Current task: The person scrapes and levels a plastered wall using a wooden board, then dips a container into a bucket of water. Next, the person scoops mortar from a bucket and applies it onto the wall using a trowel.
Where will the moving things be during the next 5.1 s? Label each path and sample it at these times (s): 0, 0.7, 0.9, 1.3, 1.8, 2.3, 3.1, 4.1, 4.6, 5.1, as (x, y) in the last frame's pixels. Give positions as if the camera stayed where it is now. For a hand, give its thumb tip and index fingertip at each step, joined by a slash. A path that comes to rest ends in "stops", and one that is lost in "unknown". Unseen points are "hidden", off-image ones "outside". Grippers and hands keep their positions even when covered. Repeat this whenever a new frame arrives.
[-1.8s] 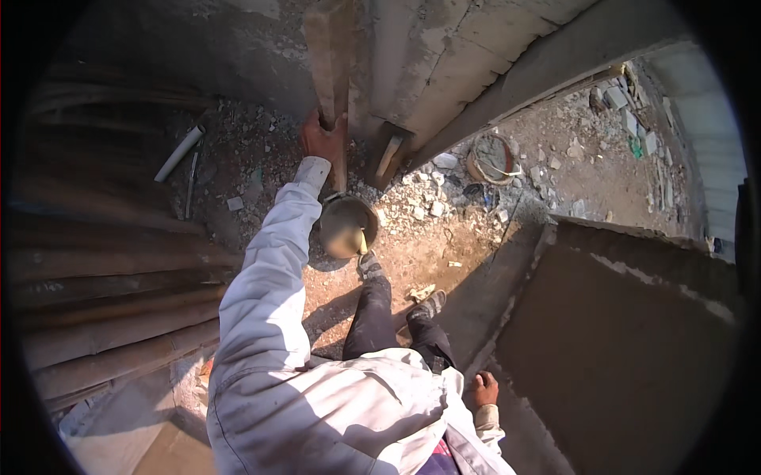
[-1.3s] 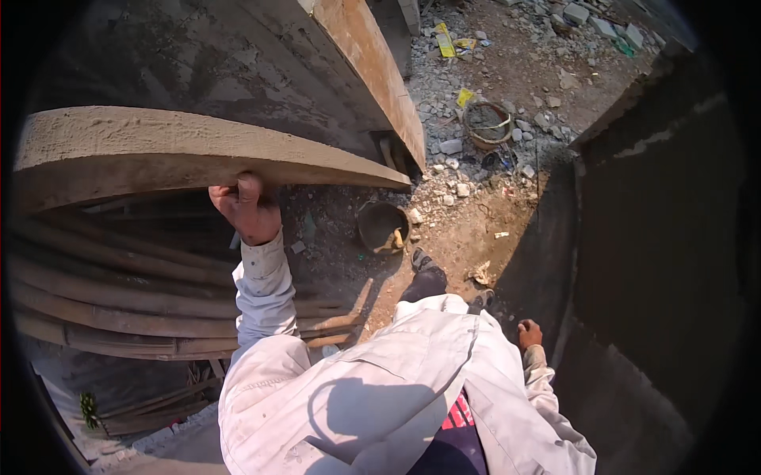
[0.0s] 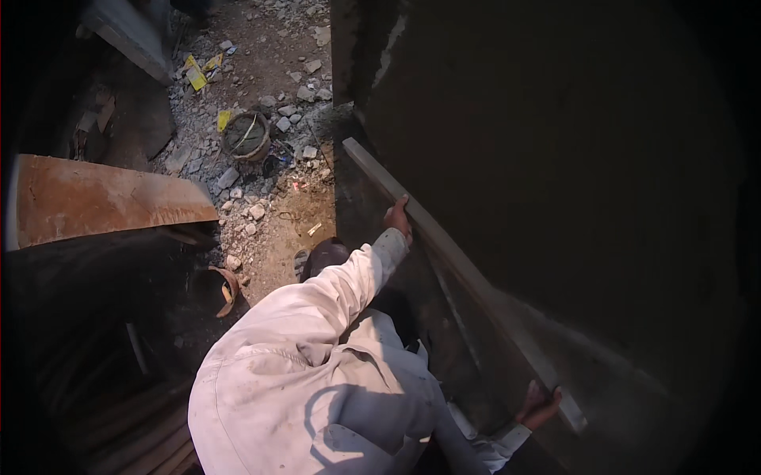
long wooden screed board: (458, 264) (456, 227) (447, 215) (445, 215) (462, 222) (479, 204) (532, 215) (443, 202) (457, 215) (467, 206)
left hand: (402, 191)/(405, 195) (401, 165)/(403, 171) (386, 149)/(385, 155) (387, 145)/(385, 153) (397, 131)/(397, 142) (413, 104)/(407, 114) (496, 156)/(463, 150) (390, 132)/(389, 136) (401, 127)/(398, 131) (424, 95)/(409, 91)
right hand: (560, 386)/(555, 375) (546, 313)/(538, 314) (525, 280)/(517, 286) (525, 281)/(515, 282) (556, 312)/(545, 315) (582, 348)/(567, 347) (622, 423)/(618, 415) (530, 281)/(515, 283) (552, 329)/(542, 325) (557, 364)/(550, 353)

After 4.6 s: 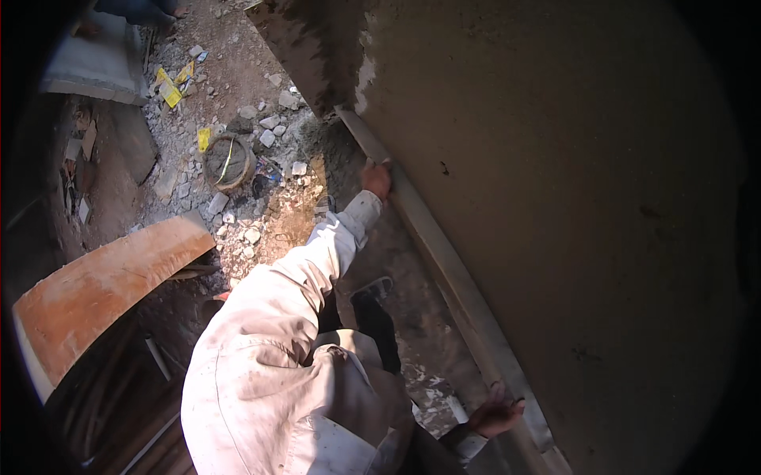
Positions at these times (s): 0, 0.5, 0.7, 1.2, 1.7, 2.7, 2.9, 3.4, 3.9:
long wooden screed board: (451, 261) (469, 280) (501, 289) (526, 280) (443, 258) (443, 250) (452, 253) (506, 275) (595, 270)
left hand: (388, 157)/(387, 158) (407, 152)/(390, 135) (461, 184)/(419, 135) (524, 300)/(488, 238) (383, 173)/(384, 175) (376, 144)/(371, 140) (385, 134)/(376, 124) (452, 107)/(423, 74) (626, 355)/(570, 184)
right hand: (524, 401)/(518, 392) (528, 420)/(523, 410) (539, 424)/(533, 406) (562, 463)/(561, 460) (538, 395)/(532, 385) (527, 402)/(523, 385) (528, 409)/(526, 392) (533, 417)/(532, 393) (554, 440)/(556, 430)

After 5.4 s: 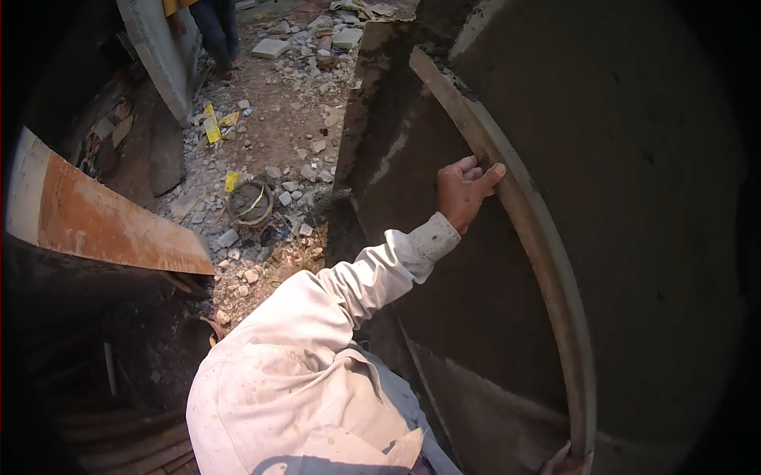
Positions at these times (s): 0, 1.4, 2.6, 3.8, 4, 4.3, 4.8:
long wooden screed board: (535, 228) (575, 208) (539, 187) (524, 178) (510, 171) (495, 159) (518, 180)
left hand: (504, 165)/(487, 155) (550, 127)/(533, 121) (493, 101)/(483, 106) (484, 112)/(472, 104) (467, 102)/(446, 88) (446, 79)/(430, 66) (480, 109)/(474, 111)
right hand: (591, 454)/(593, 440) (572, 459)/(587, 465) (590, 440)/(596, 431) (589, 436)/(585, 423) (583, 431)/(583, 420) (570, 432)/(592, 432) (570, 425)/(580, 423)

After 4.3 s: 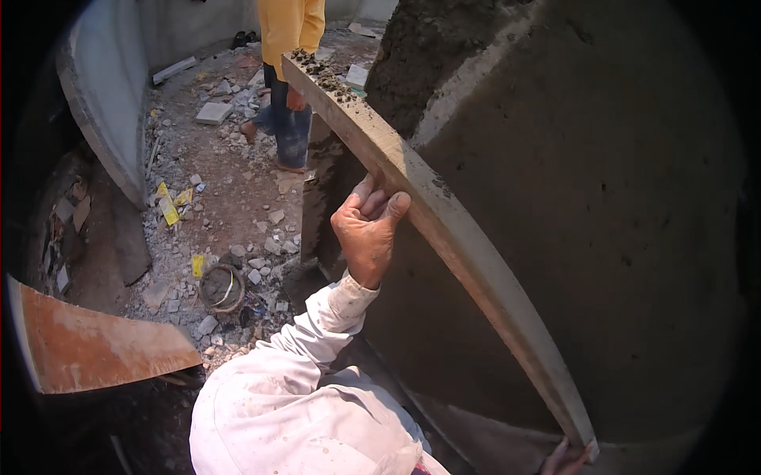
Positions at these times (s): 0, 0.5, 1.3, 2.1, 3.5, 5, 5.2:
long wooden screed board: (465, 243) (488, 248) (493, 258) (510, 248) (542, 244) hidden (722, 173)
left hand: (412, 188)/(389, 162) (447, 201)/(439, 197) (458, 207)/(451, 194) (470, 187)/(460, 163) (535, 220)/(482, 158) unknown
right hand: (575, 445)/(596, 437) (574, 436)/(584, 430) (582, 441)/(578, 426) (582, 436)/(580, 421) (573, 420)/(564, 421) (690, 373)/(705, 373) (663, 391)/(681, 390)

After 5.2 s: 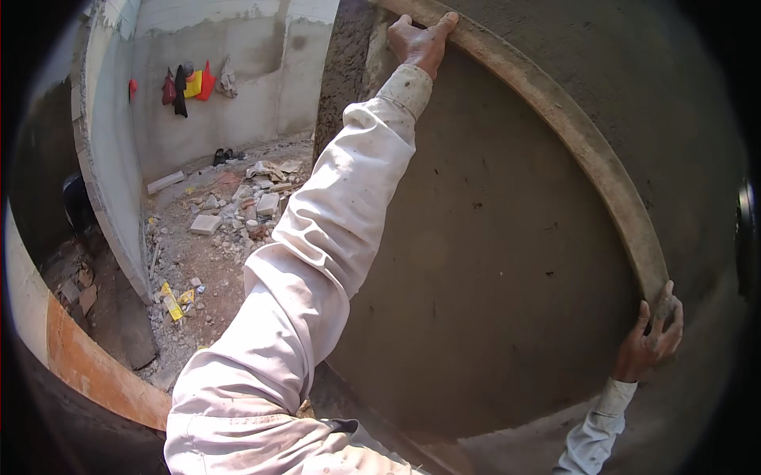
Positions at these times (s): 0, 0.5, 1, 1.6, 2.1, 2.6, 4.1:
long wooden screed board: (541, 95) (516, 218) (573, 43) (594, 33) outside (641, 31) (547, 461)
left hand: (458, 17)/(425, 22) (467, 175)/(414, 152) outside outside outside outside (463, 383)/(451, 375)
right hand: (649, 301)/(669, 285) (619, 366)/(638, 350) (685, 267)/(700, 249) (696, 218)/(712, 196) (699, 150)/(714, 131) (707, 182)/(721, 167) unknown

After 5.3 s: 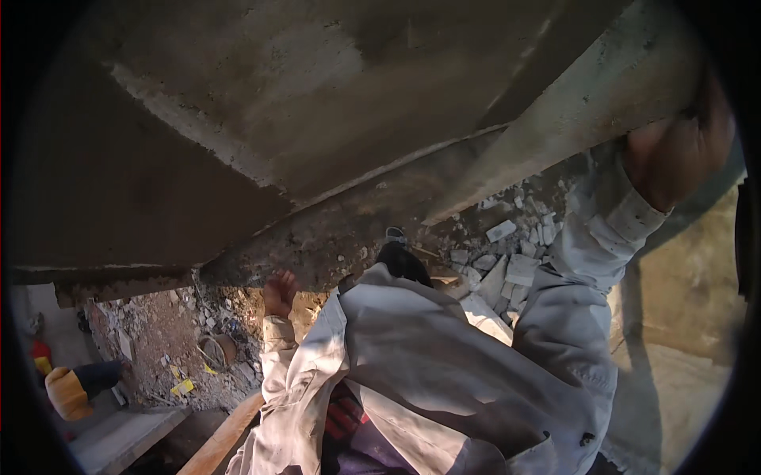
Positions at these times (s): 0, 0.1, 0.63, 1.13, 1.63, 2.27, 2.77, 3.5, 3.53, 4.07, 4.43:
long wooden screed board: (529, 103) (563, 107) (527, 135) (501, 126) (488, 125) stops
left hand: (270, 271)/(280, 266) (272, 287)/(278, 286) (285, 287)/(283, 283) (302, 314)/(299, 312) (353, 345)/(351, 348) (290, 378)/(292, 378) (326, 372)/(328, 374) (362, 343)/(366, 343) (368, 337)/(372, 337) (423, 260)/(429, 259) (423, 249)/(425, 247)

